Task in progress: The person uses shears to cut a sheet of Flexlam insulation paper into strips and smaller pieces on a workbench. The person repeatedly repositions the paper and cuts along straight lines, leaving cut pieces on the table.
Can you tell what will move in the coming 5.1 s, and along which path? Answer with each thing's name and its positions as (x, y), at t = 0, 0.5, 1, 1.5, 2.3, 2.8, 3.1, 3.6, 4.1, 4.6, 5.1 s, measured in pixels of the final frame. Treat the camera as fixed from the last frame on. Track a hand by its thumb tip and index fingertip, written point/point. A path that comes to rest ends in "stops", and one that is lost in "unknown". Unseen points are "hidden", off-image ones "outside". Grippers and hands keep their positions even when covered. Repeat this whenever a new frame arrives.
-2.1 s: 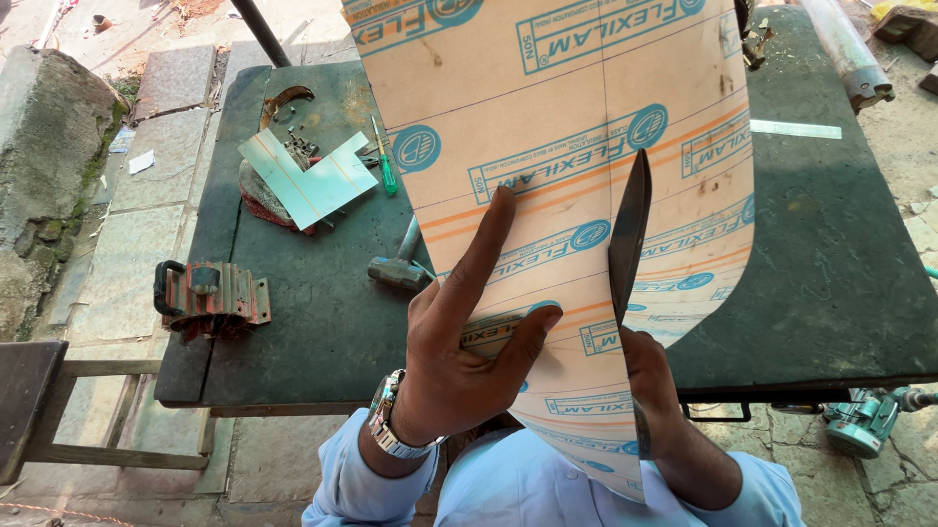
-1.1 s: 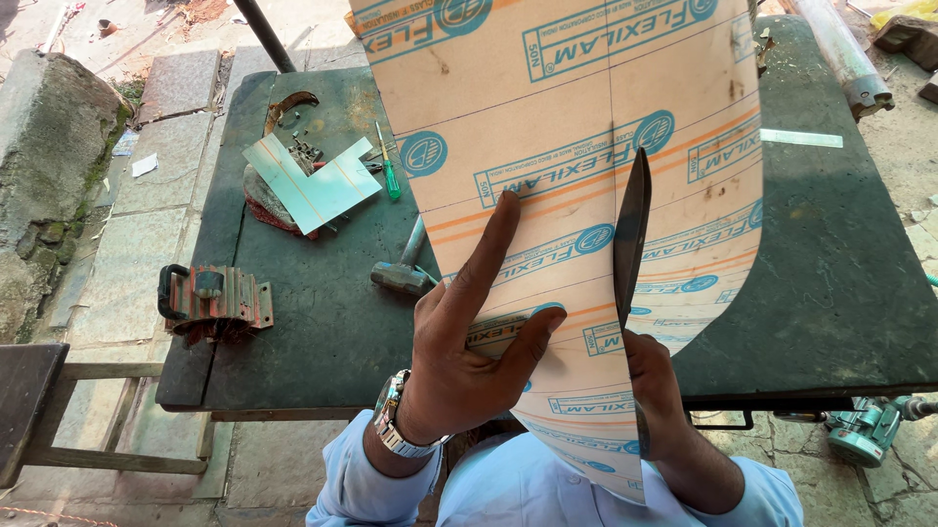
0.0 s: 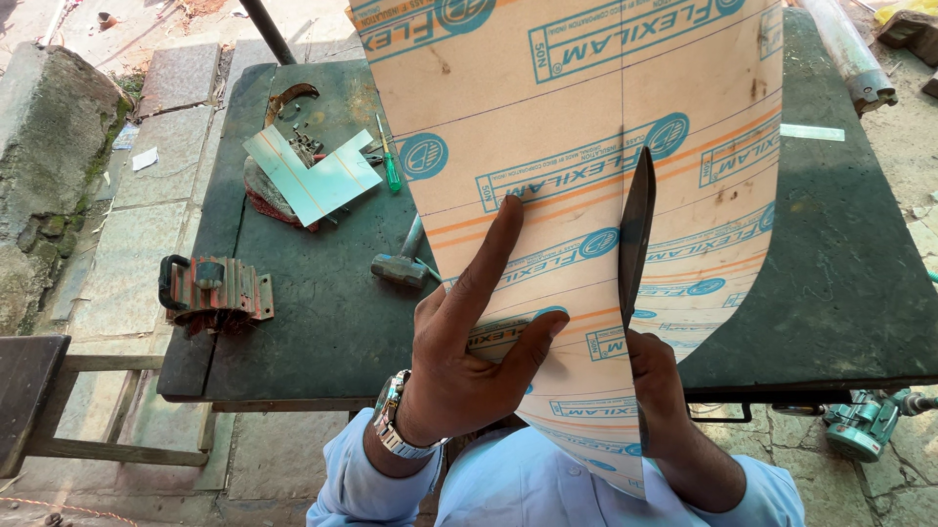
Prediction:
printed Flexilam insulation sheet: (579, 205) (610, 214) (582, 213) (572, 223) (567, 221) (571, 220) (568, 220) (568, 222) stops
left hand: (558, 320)/(504, 218) (567, 341)/(534, 224) (554, 344)/(489, 207) (561, 302)/(525, 219) (552, 300)/(478, 184) (554, 299)/(481, 184) (558, 301)/(481, 182) (554, 302)/(481, 184) (552, 304)/(480, 188) (554, 302)/(478, 192) (552, 303)/(476, 195)
right hand: (577, 402)/(574, 362) (594, 404)/(584, 351) (604, 392)/(582, 353) (583, 390)/(570, 352) (587, 416)/(569, 361) (588, 415)/(565, 356) (587, 411)/(566, 356) (590, 411)/(563, 366) (584, 410)/(562, 366) (582, 406)/(565, 367) (576, 405)/(565, 369)

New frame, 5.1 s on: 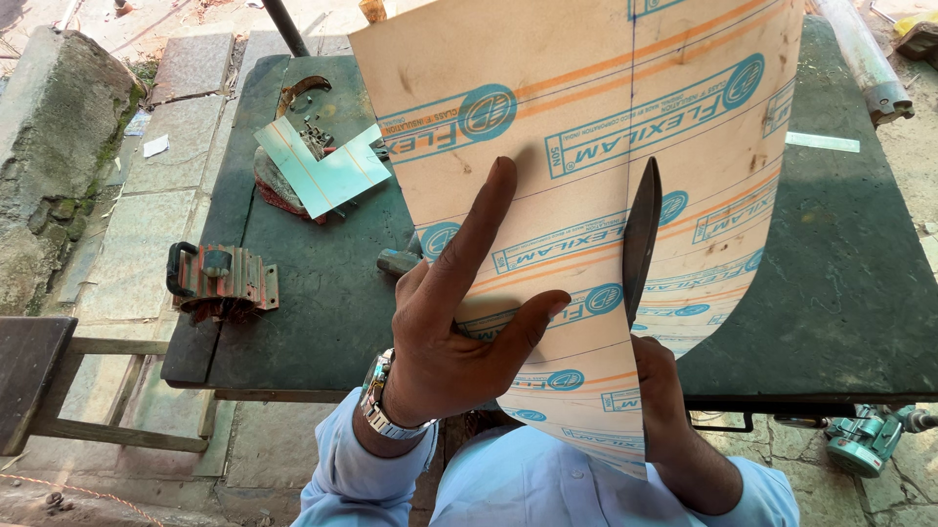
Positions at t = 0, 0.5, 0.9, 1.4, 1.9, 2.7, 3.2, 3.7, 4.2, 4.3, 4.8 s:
large metal shears: (633, 300) (644, 299) (643, 295) (642, 289) (638, 287) (635, 287) (634, 288) (632, 286) (656, 285) stops
printed Flexilam insulation sheet: (582, 220) (600, 234) (602, 234) (602, 225) (596, 227) (596, 231) (597, 231) (604, 233) (631, 255) stops
left hand: (564, 296)/(494, 182) (570, 318)/(523, 203) (572, 319)/(516, 207) (571, 316)/(521, 194) (569, 315)/(520, 194) (570, 317)/(516, 197) (569, 316)/(516, 200) (569, 316)/(520, 197) (583, 337)/(552, 216) (585, 338)/(554, 215) (584, 335)/(546, 210)
right hand: (579, 402)/(570, 367) (583, 408)/(575, 351) (605, 413)/(582, 338) (619, 405)/(580, 329) (613, 405)/(580, 334) (581, 393)/(571, 339) (583, 392)/(570, 341) (580, 392)/(568, 341) (603, 395)/(585, 332) (589, 385)/(582, 332) (610, 396)/(582, 336)

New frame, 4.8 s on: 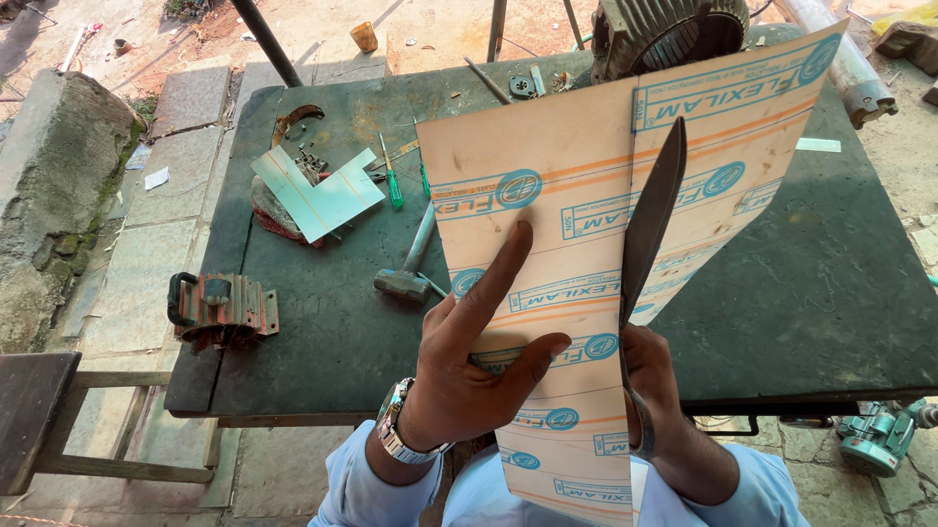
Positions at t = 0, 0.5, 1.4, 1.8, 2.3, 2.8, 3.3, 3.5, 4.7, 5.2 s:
large metal shears: (632, 290) (635, 284) (597, 248) (599, 192) (607, 353) (605, 336) (603, 333) (598, 328) (595, 324) (595, 315)
printed Flexilam insulation sheet: (595, 263) (599, 260) (551, 251) (507, 192) (534, 314) (526, 336) stops
left hand: (566, 344)/(519, 227) (569, 345)/(522, 226) (516, 256)/(479, 172) (479, 235)/(441, 169) (505, 335)/(472, 274) (509, 334)/(484, 272) (506, 334)/(465, 260) stops
right hand: (601, 404)/(572, 348) (598, 396)/(571, 343) (572, 329)/(562, 308) (587, 302)/(569, 265) (589, 415)/(568, 378) (593, 458)/(592, 355) (595, 460)/(597, 358) (579, 450)/(560, 370) (568, 442)/(547, 386) (570, 433)/(551, 380)

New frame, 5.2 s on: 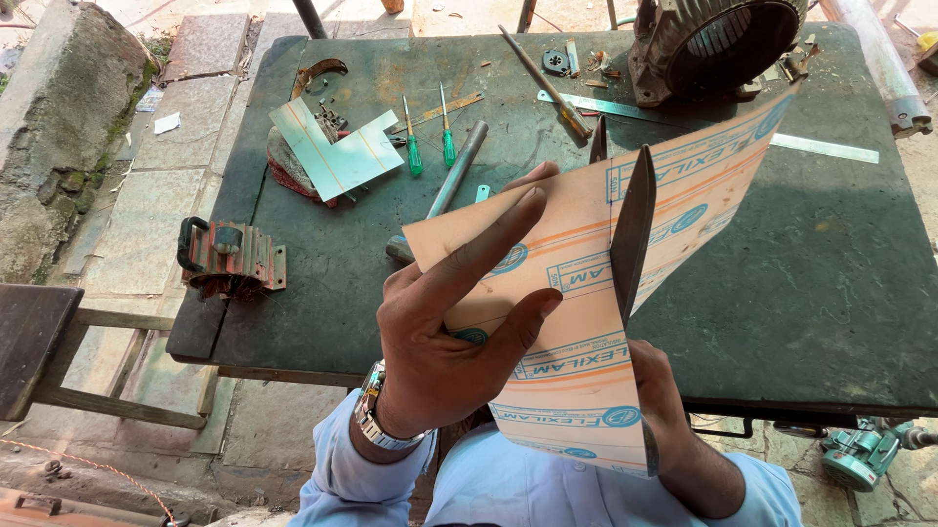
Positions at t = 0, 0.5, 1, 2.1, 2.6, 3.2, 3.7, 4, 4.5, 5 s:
large metal shears: (626, 300) (625, 301) (626, 304) (636, 281) (633, 281) (633, 271) (639, 270) (638, 268) (639, 262) (639, 259)
left hand: (555, 301)/(526, 209) (555, 304)/(525, 210) (562, 307)/(534, 213) (567, 305)/(550, 208) (565, 300)/(549, 203) (566, 299)/(552, 197) stops
right hand: (586, 415)/(570, 361) (584, 416)/(563, 366) (574, 409)/(564, 366) (588, 404)/(570, 346) (581, 403)/(568, 340) (586, 383)/(567, 324) (601, 383)/(569, 307) (600, 383)/(570, 307) (605, 374)/(570, 307) (591, 370)/(570, 312)

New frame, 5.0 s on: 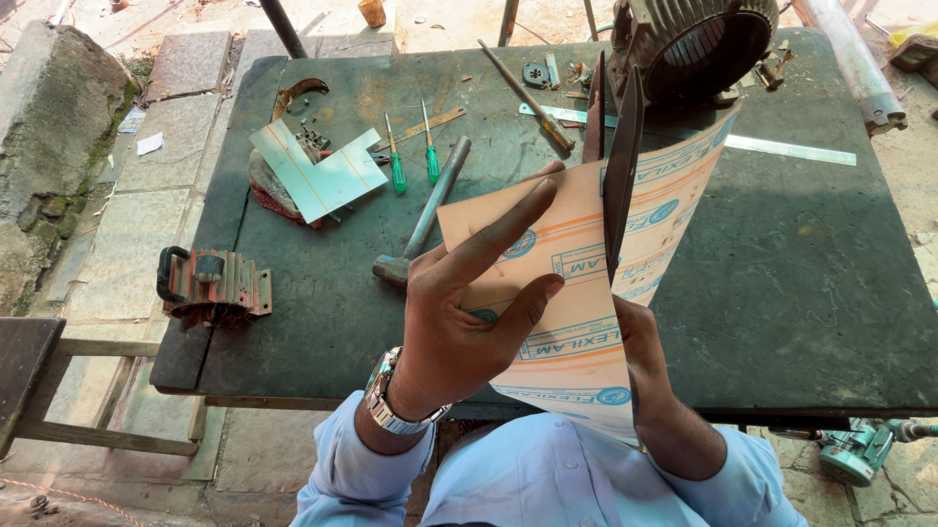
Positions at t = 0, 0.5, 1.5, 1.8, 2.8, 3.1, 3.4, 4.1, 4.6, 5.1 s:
large metal shears: (614, 242) (622, 240) (627, 228) (716, 273) (766, 303) stops
printed Flexilam insulation sheet: (575, 296) (578, 296) (554, 297) (505, 318) (375, 286) (433, 331) (506, 376) (618, 336) (604, 328) (591, 322)
left hand: (557, 286)/(538, 192) (560, 284)/(545, 190) (552, 249)/(531, 169) (478, 290)/(443, 211) (385, 303)/(256, 288) (425, 352)/(408, 261) (485, 367)/(528, 304) (433, 349)/(432, 341) (480, 332)/(442, 301) (479, 329)/(456, 298)
right hand: (583, 364)/(561, 310) (578, 360)/(562, 309) (595, 304)/(584, 306) (691, 337)/(703, 347) (730, 356)/(736, 346) (605, 384)/(581, 301) (567, 384)/(560, 354) (755, 366)/(754, 354) (732, 351)/(730, 338) (756, 379)/(769, 368)

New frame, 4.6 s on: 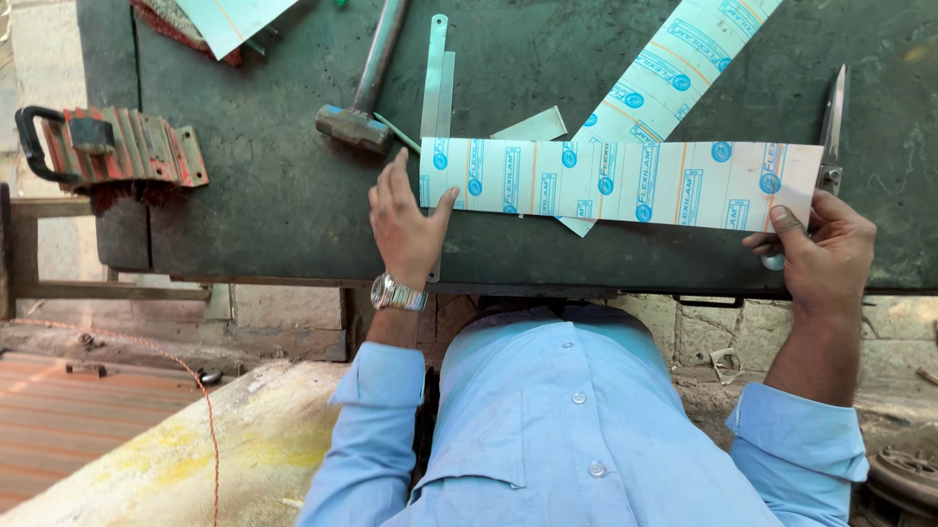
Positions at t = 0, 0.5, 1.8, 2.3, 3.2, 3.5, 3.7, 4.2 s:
large metal shears: (831, 161) (831, 161) (482, 337) (399, 273) (385, 270) (393, 271) stops
printed Flexilam insulation sheet: (616, 181) (599, 172) (567, 152) (563, 178) (525, 184) stops
left hand: (455, 190)/(401, 151) (453, 187)/(420, 148) (434, 197)/(429, 157) (440, 220)/(432, 175) (432, 220)/(414, 175) stops
right hand: (774, 206)/(775, 188) (787, 232)/(808, 219) (529, 376)/(533, 371) (463, 326)/(463, 325) (458, 314)/(473, 323) stops

